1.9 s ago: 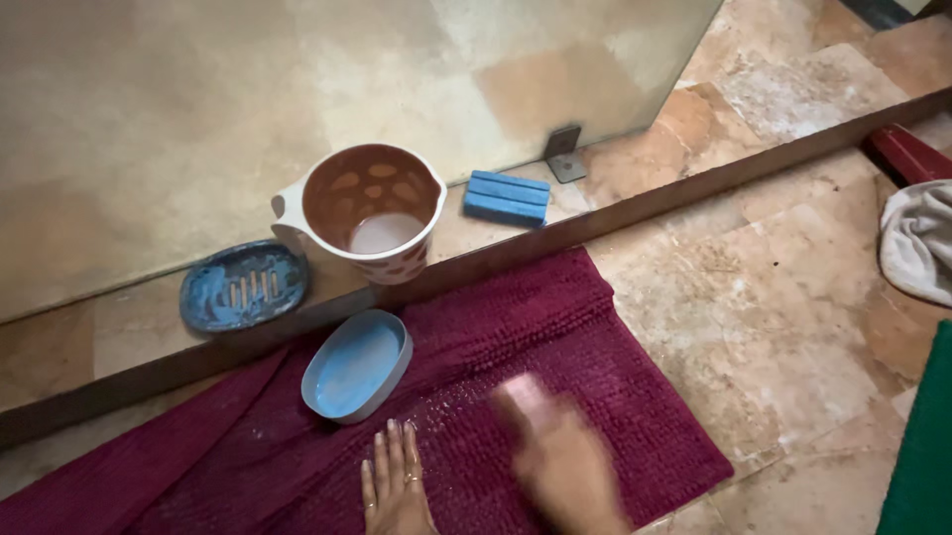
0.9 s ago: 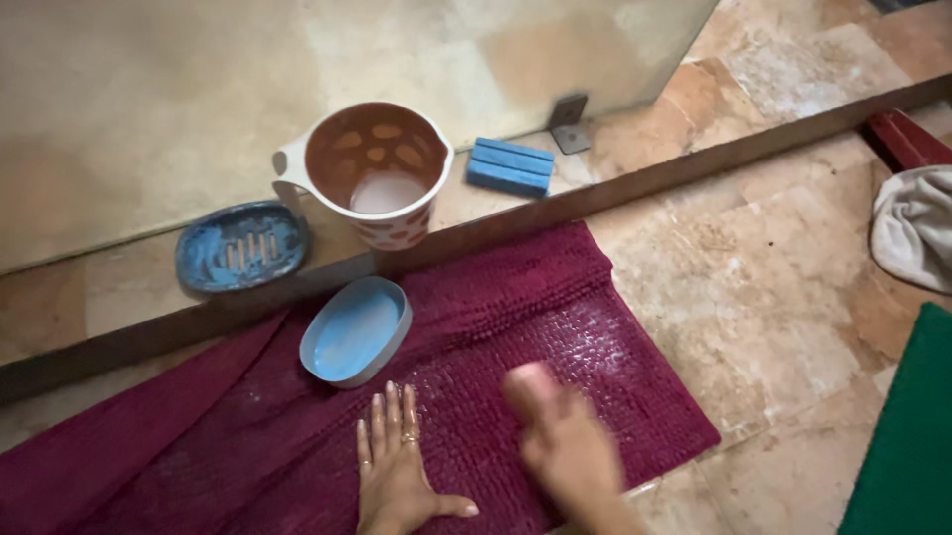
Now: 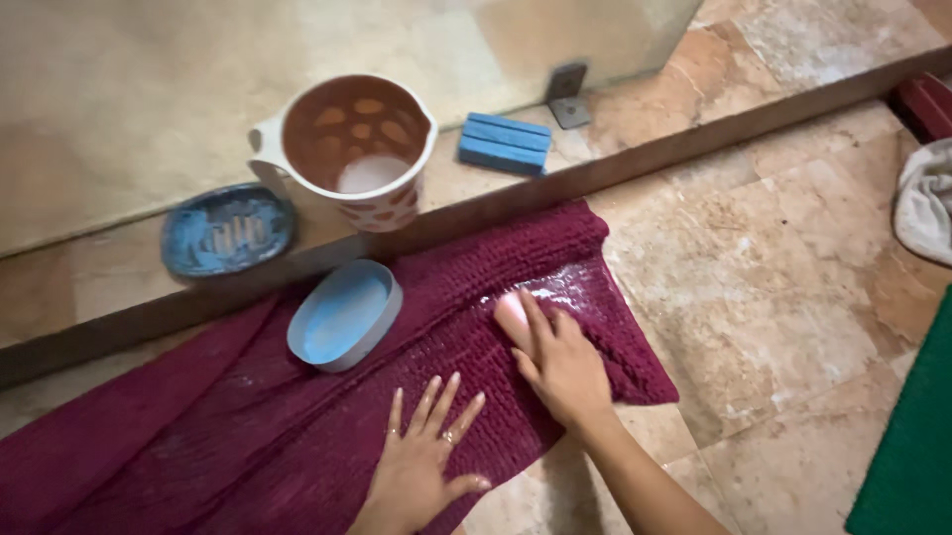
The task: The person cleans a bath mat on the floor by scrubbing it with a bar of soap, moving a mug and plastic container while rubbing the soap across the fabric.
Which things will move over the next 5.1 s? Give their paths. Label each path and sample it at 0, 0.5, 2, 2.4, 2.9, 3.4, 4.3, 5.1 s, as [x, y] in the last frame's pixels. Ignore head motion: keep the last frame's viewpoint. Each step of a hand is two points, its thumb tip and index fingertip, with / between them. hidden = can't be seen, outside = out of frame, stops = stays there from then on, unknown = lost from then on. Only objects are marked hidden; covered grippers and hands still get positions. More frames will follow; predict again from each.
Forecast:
pink bar of soap: [515, 318] [545, 396] [567, 415] [625, 376] [599, 346] [555, 420] [559, 407] [612, 380]
maroon bath mat: [350, 394] [350, 397] [342, 405] [347, 393] [357, 381] [362, 379] [364, 372] [372, 368]
left hand: [489, 486]/[477, 396] [458, 500]/[460, 377] [455, 500]/[460, 369] [491, 499]/[532, 434] [467, 456]/[466, 424] [512, 422]/[540, 362] [507, 419]/[538, 362] [502, 423]/[534, 369]
right hand: [517, 356]/[529, 291] [549, 426]/[540, 384] [569, 453]/[569, 396] [613, 396]/[642, 345] [590, 372]/[608, 314] [558, 450]/[557, 406] [559, 439]/[560, 393] [606, 400]/[629, 368]

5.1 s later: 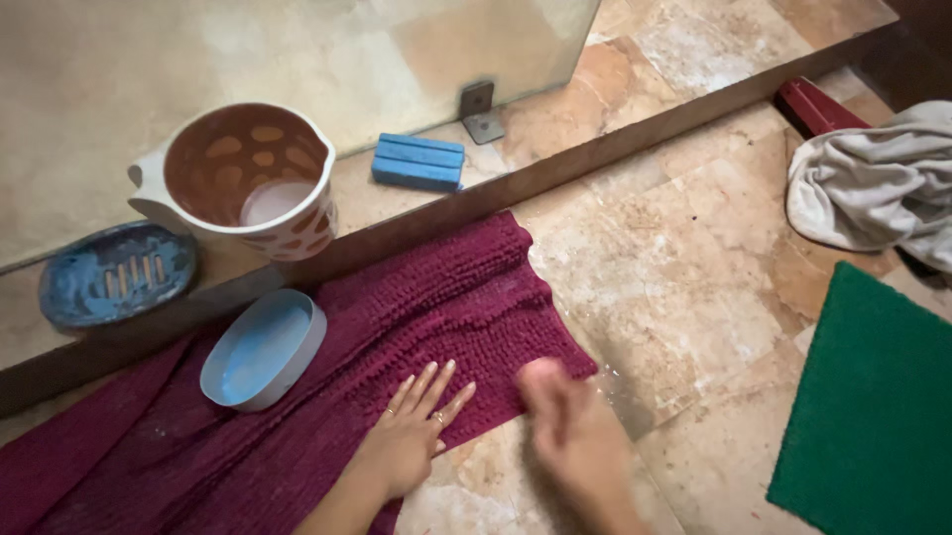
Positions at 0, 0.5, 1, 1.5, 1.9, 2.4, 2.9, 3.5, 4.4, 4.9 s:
pink bar of soap: [543, 388] [541, 369] [464, 387] [399, 456] [514, 374] [522, 356] [499, 372] [436, 438] [434, 440] [437, 448]
maroon bath mat: [297, 404] [292, 407] [277, 433] [292, 435] [290, 438] [291, 444] [286, 448] [292, 441] [298, 446] [335, 433]
left hand: [441, 444]/[469, 385] [427, 468]/[435, 409] [388, 499]/[351, 417] outside/[338, 425] outside/[343, 417] outside/[344, 416] outside/[343, 419] outside/[349, 408] outside/[356, 399] outside/[359, 407]
right hand: [538, 409]/[558, 374] [533, 394]/[558, 345] [469, 425]/[472, 363] [395, 501]/[405, 438] [504, 403]/[519, 357] [511, 388]/[526, 342] [488, 412]/[497, 364] [433, 474]/[444, 418] [428, 492]/[454, 405] [434, 491]/[456, 408]

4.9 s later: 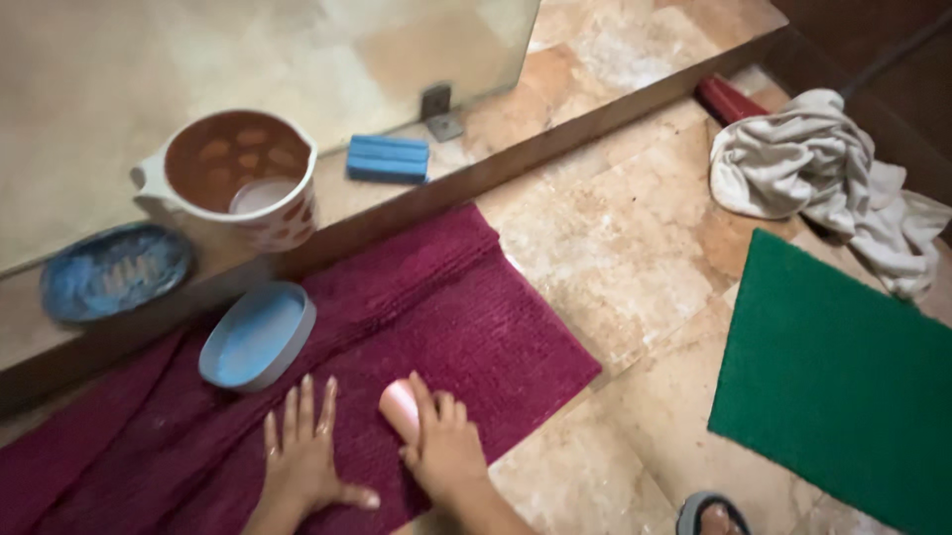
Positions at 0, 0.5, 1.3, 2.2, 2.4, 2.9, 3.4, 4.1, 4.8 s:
pink bar of soap: [403, 410] [411, 398] [386, 369] [387, 364] [409, 349] [411, 357] [392, 383] [499, 324] [493, 320]
maroon bath mat: [305, 404] [325, 390] [298, 394] [300, 393] [298, 393] [307, 386] [309, 390] stops
left hand: [374, 510]/[327, 379] [388, 455]/[352, 349] [397, 474]/[344, 357] [400, 474]/[342, 355] stops
right hand: [403, 450]/[419, 372] [399, 435]/[428, 367] [393, 395]/[399, 347] [393, 392]/[401, 346] [417, 379]/[421, 336] [422, 391]/[420, 350] [403, 411]/[406, 366] [498, 353]/[506, 304] [489, 346]/[501, 302]

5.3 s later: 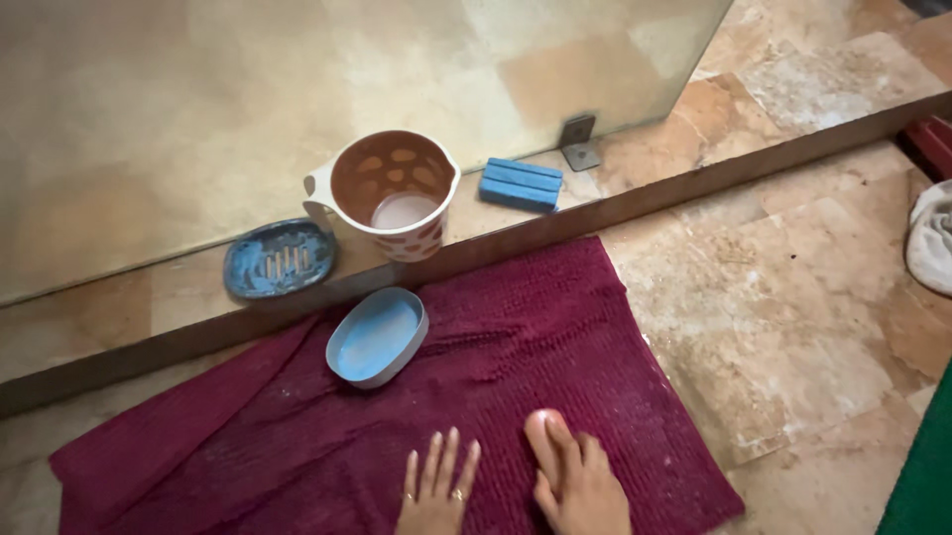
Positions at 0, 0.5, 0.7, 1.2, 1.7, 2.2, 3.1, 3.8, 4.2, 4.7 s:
pink bar of soap: [546, 440] [479, 438] [465, 432] [464, 443] [488, 409] [569, 380] [515, 416] [513, 424] [527, 390] [498, 412]
maroon bath mat: [409, 424] [413, 423] [412, 426] [403, 428] [402, 422] [414, 417] [453, 413] [434, 417] [434, 413] [433, 409]
left hand: [474, 498]/[473, 438] [494, 497]/[424, 418] [464, 475]/[432, 404] [477, 529]/[432, 405] outside/[428, 408] outside/[432, 401] outside/[473, 403] [472, 447]/[474, 424] [497, 461]/[461, 392] [493, 447]/[468, 385]
right hand: [541, 480]/[557, 417] [474, 478]/[493, 423] [458, 464]/[469, 413] [464, 470]/[475, 423] [481, 440]/[497, 397] [559, 406]/[581, 363] [514, 451]/[526, 390] [505, 458]/[527, 398] [524, 419]/[545, 368] [493, 449]/[511, 391]

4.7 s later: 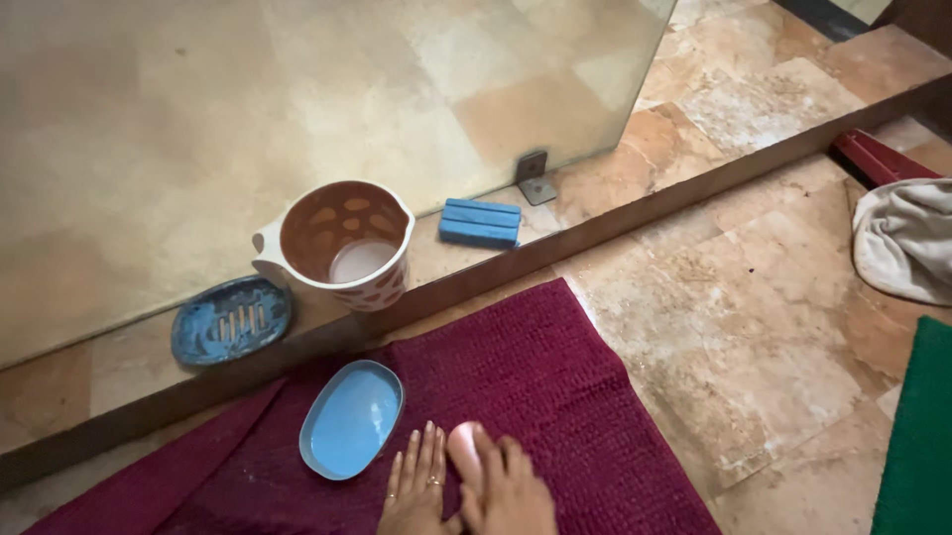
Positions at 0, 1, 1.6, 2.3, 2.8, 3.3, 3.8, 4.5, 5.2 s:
pink bar of soap: [469, 452] [479, 446] [464, 473] [486, 453] [476, 466] [466, 448] [491, 421] [471, 440] [526, 428]
maroon bath mat: [402, 453] [352, 481] [344, 497] [360, 487] [359, 471] [361, 468] [360, 468] [363, 461] [390, 444]
left hand: [466, 488]/[437, 424] [466, 504]/[425, 424] [460, 503]/[423, 422] [464, 499]/[429, 419] [463, 499]/[431, 418] [469, 499]/[433, 420] [464, 496]/[426, 421] [463, 497]/[432, 417] [491, 475]/[469, 399]
right hand: [465, 492]/[480, 428] [477, 476]/[499, 423] [461, 501]/[475, 440] [490, 491]/[496, 426] [478, 492]/[484, 432] [466, 479]/[473, 422] [490, 455]/[504, 392] [481, 459]/[485, 407] [523, 458]/[538, 401]

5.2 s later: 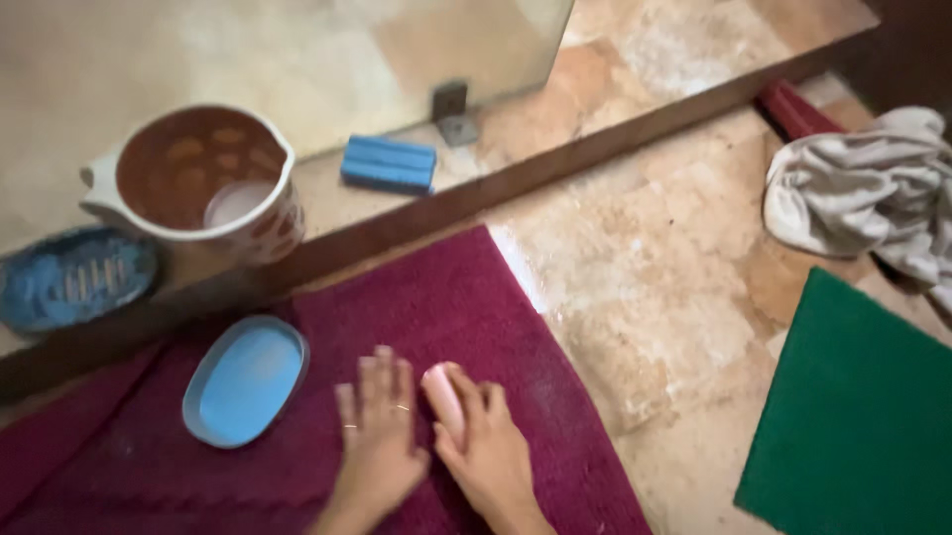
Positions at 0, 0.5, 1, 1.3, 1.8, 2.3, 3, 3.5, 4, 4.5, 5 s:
pink bar of soap: [445, 401] [563, 377] [576, 373] [506, 408] [503, 397] [514, 391] [496, 407] [445, 396] [445, 365] [469, 335] [467, 331]
maroon bath mat: [297, 424] [315, 423] [320, 417] [330, 413] [331, 406] [335, 410] [295, 440] [300, 441] [306, 439] [311, 441] [317, 433]
left hand: [411, 448]/[389, 370] [506, 492]/[472, 366] [504, 492]/[472, 367] [505, 489]/[475, 365] [500, 487]/[473, 362] [500, 489]/[471, 369] [393, 507]/[352, 421] [405, 500]/[356, 410] [420, 483]/[375, 387] [428, 488]/[397, 366] [364, 518]/[353, 456]
right hand: [441, 432]/[458, 372] [558, 406]/[567, 349] [572, 402]/[583, 346] [509, 447]/[511, 388] [509, 431]/[514, 379] [514, 425]/[532, 372] [488, 435]/[507, 375] [443, 424]/[471, 351] [448, 399]/[451, 327] [470, 364]/[476, 300] [466, 358]/[472, 296]

